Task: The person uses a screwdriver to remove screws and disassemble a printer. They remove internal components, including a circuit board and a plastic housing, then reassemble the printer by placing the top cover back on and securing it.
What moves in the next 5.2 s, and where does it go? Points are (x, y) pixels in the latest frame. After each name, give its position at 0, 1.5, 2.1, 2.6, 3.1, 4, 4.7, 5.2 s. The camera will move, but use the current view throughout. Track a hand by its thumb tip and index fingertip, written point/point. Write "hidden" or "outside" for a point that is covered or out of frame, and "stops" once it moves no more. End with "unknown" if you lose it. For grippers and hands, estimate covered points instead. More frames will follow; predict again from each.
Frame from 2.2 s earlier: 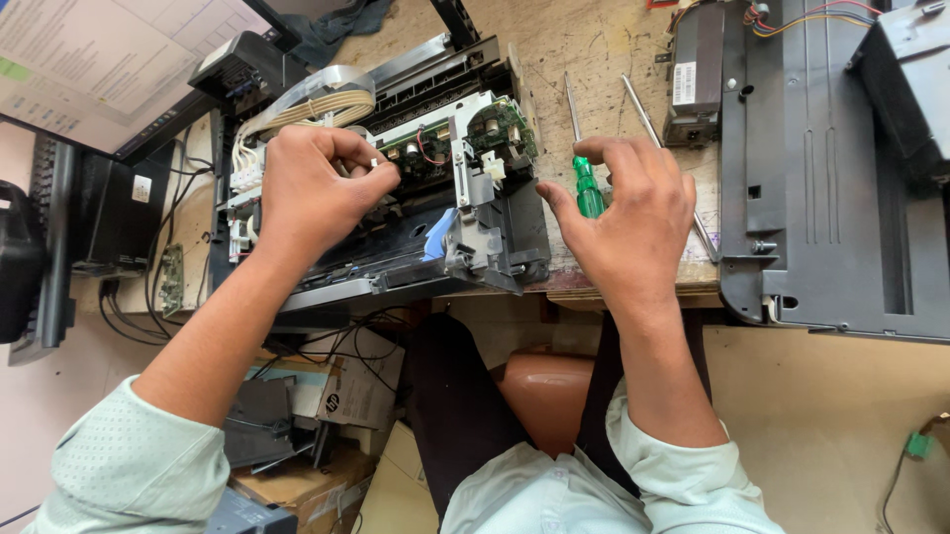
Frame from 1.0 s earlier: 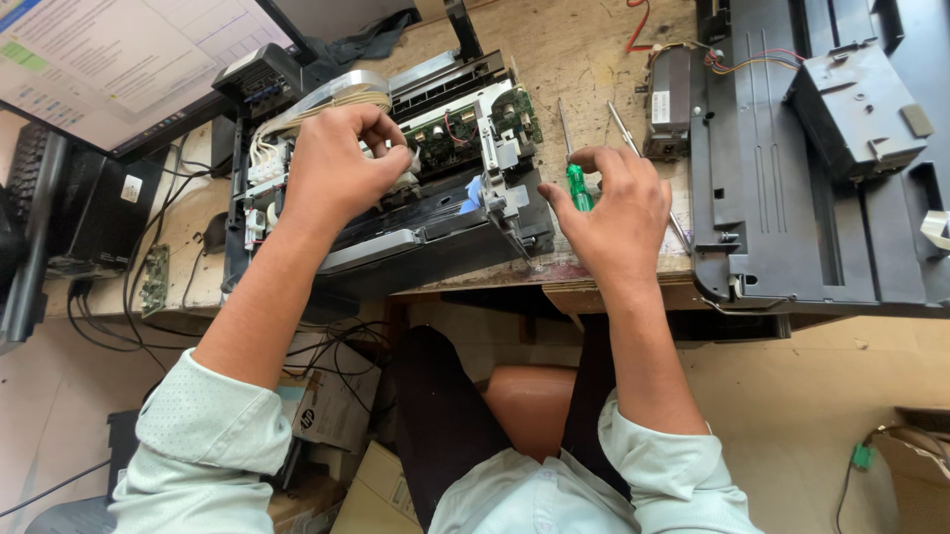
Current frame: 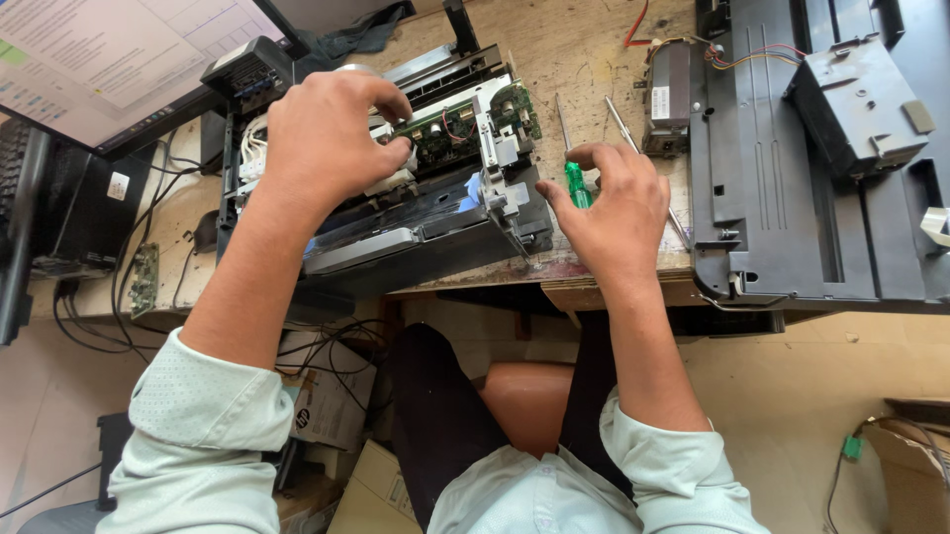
left hand: (399, 144)/(402, 120) (395, 134)/(395, 111) (403, 137)/(397, 112) (408, 155)/(393, 124) (399, 135)/(397, 91) (418, 149)/(417, 128) (405, 148)/(404, 118) (406, 141)/(403, 109)
right hand: (543, 185)/(574, 163) (566, 185)/(574, 162) stops

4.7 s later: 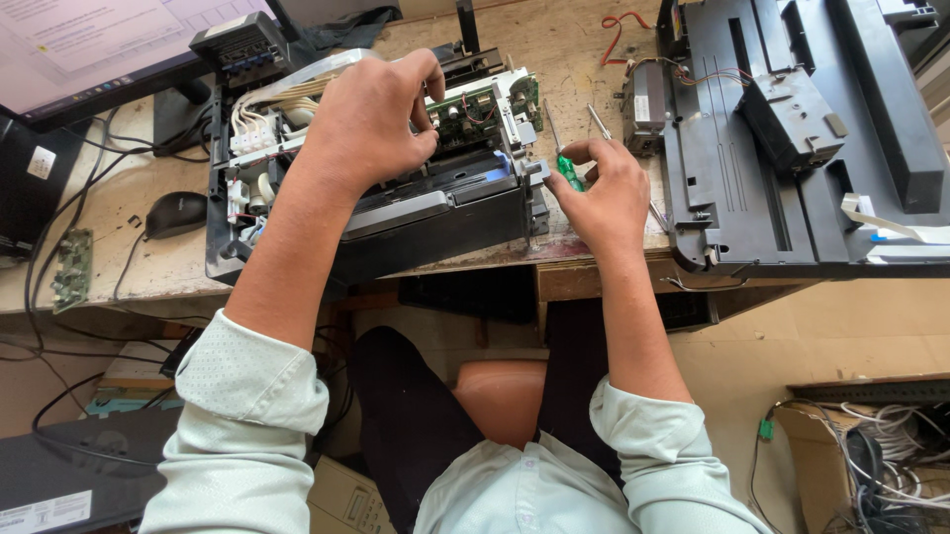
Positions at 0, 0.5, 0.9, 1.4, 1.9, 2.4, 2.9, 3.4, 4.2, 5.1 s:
left hand: (423, 129)/(428, 99) (422, 123)/(427, 92) (422, 126)/(428, 92) (425, 121)/(426, 112) (419, 119)/(419, 118) stops

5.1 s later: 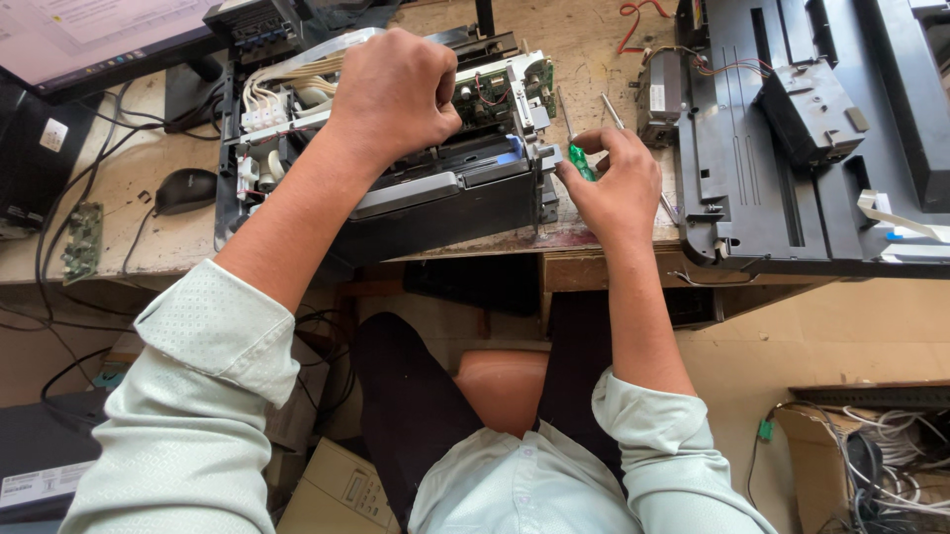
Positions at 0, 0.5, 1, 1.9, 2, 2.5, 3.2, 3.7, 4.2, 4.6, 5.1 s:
open printer chassis: (387, 142) (387, 142) (387, 142) (387, 142) (387, 142) (377, 147) (360, 134) (355, 133) (353, 133) (348, 133) (356, 131)
left hand: (435, 101)/(432, 104) (438, 106)/(434, 110) (440, 104)/(434, 106) (439, 105)/(437, 102) (439, 107)/(434, 96) (306, 118)/(290, 122) (311, 111)/(281, 117) (317, 111)/(280, 121) (316, 109)/(275, 113) stops
right hand: (561, 165)/(578, 148) (563, 164)/(582, 151) (562, 164)/(581, 148) (568, 164)/(583, 148) (572, 161)/(584, 145) (514, 103)/(517, 87) (438, 102)/(425, 101) (447, 91)/(435, 88) (447, 94)/(430, 87) (451, 90)/(440, 76) (449, 91)/(441, 81)

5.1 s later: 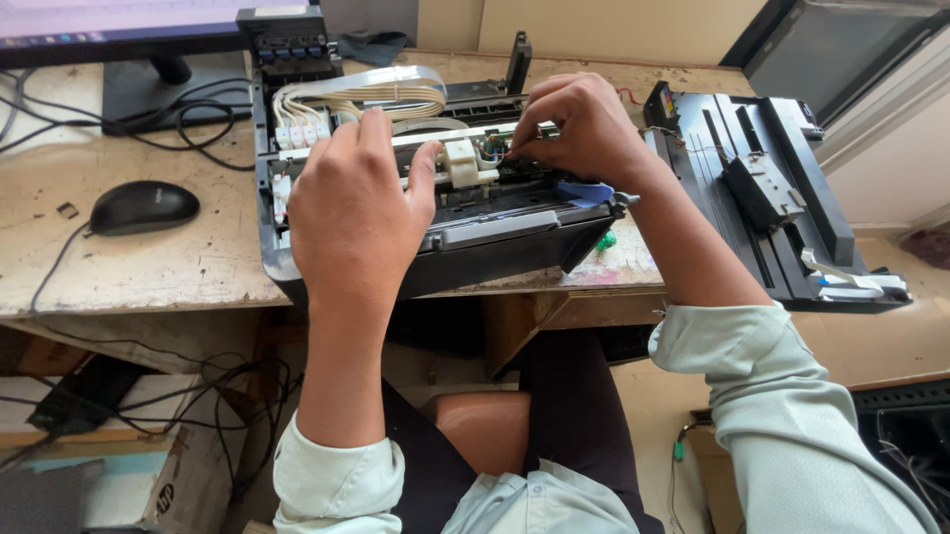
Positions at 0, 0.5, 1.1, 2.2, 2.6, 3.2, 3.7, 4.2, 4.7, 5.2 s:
left hand: (435, 148)/(381, 143) (434, 154)/(384, 152) (428, 159)/(378, 155) (433, 157)/(377, 162) stops
right hand: (518, 153)/(517, 144) (512, 160)/(535, 128) (546, 152)/(563, 137) (543, 151)/(554, 142) (545, 168)/(549, 152) (530, 152)/(548, 143) (535, 151)/(547, 141) (535, 155)/(544, 141) (534, 148)/(543, 142) (549, 132)/(556, 125)

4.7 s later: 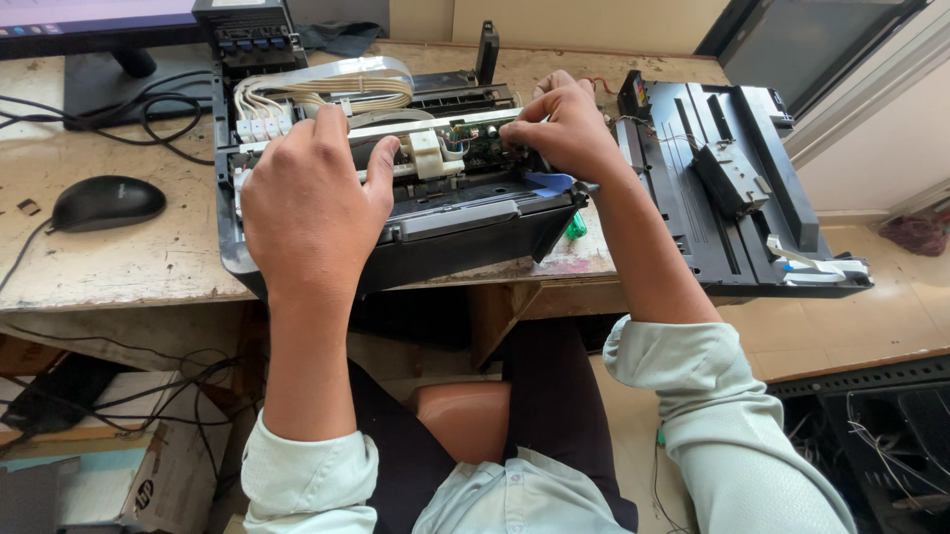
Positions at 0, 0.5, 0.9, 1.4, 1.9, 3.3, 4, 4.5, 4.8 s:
open printer chassis: (398, 166) (401, 166) (401, 164) (404, 164) (418, 171) (433, 168) stops
green-handled screwdriver: (574, 224) (574, 224) (574, 224) (574, 224) (584, 200) (600, 215) stops
left hand: (395, 145)/(337, 155) (391, 150)/(337, 152) (390, 144)/(337, 145) (385, 146)/(332, 138) (360, 151)/(331, 135) (397, 157)/(366, 144) stops
right hand: (506, 136)/(515, 130) (519, 119)/(526, 112) (511, 135)/(506, 119) (523, 125)/(524, 99) (577, 184)/(580, 174) (542, 185)/(547, 187) stops

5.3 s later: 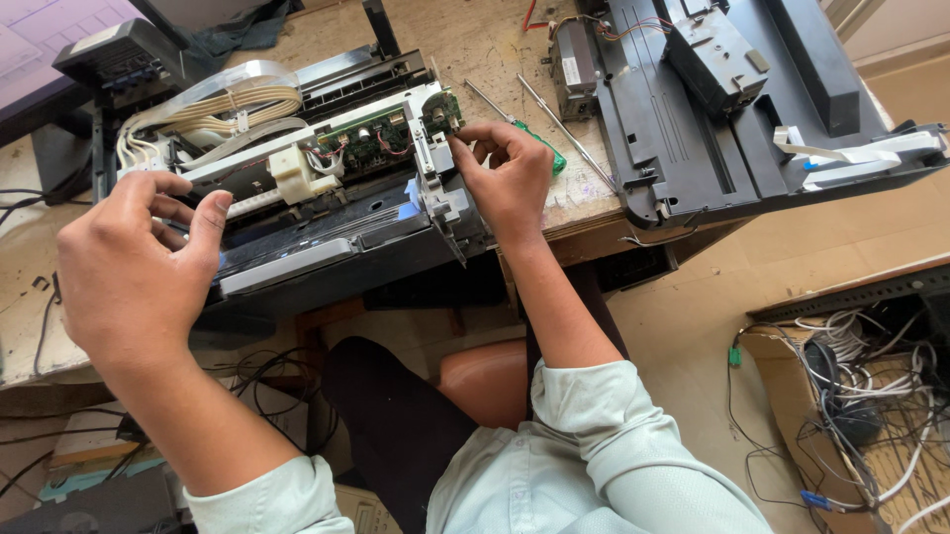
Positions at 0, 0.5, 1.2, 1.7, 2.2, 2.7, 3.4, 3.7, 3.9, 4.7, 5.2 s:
open printer chassis: (281, 185) (282, 188) (281, 190) (270, 196) (196, 254) (257, 211) (251, 211) (246, 219) (245, 218) (270, 206) (263, 215)
black power supply box with wires: (715, 61) (715, 61) (715, 61) (715, 61) (715, 61) (715, 61) (774, 49) outside (641, 130) (541, 192) (512, 194)
left hand: (227, 198)/(185, 200) (224, 199)/(188, 202) (224, 201)/(186, 205) (190, 183)/(155, 181) (241, 387)/(214, 386) (227, 343)/(120, 358) (259, 359)/(204, 349) (294, 340)/(233, 313) (300, 335)/(223, 307) (312, 319)/(234, 307) (306, 322)/(237, 311)
right hand: (453, 140)/(458, 137) (455, 139)/(466, 123) (455, 136)/(464, 116) (468, 141)/(472, 110) (453, 136)/(447, 108) (474, 147)/(472, 115) (734, 91)/(840, 6) (824, 33)/(823, 3) (634, 161)/(656, 117) (517, 226)/(544, 202) (494, 234)/(492, 233)

